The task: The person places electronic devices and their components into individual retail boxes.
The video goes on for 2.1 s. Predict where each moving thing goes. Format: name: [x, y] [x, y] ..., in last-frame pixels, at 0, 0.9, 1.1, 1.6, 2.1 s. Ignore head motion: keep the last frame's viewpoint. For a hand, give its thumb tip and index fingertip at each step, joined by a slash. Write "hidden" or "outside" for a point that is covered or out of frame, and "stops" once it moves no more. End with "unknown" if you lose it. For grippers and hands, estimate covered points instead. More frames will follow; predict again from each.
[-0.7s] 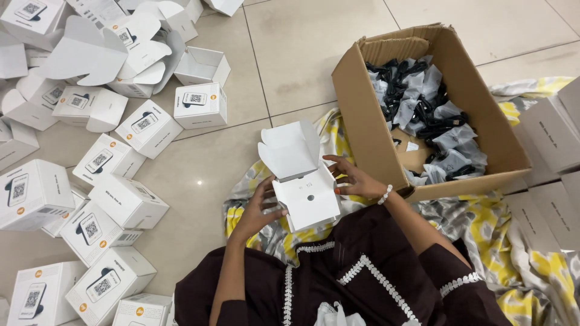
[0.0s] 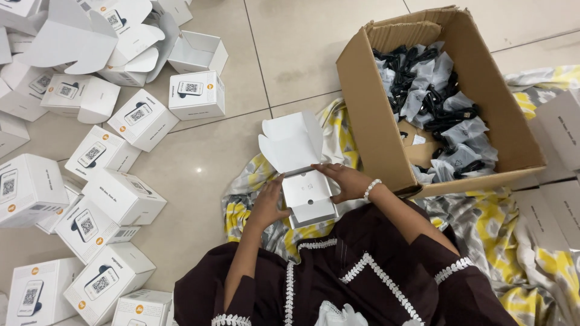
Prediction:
white retail box with hinged lid: [303, 181] [303, 176] [298, 173] [296, 172] [298, 177]
white cardboard insert with round hole: [307, 193] [305, 187] [301, 179] [299, 183] [299, 183]
left hand: [289, 214]/[282, 174] [300, 209]/[283, 166] [295, 198]/[276, 165] [258, 140]/[255, 151] [278, 178]/[277, 166]
right hand: [332, 202]/[313, 162] [319, 202]/[321, 154] [314, 194]/[319, 150] [325, 123]/[321, 130] [319, 167]/[320, 146]

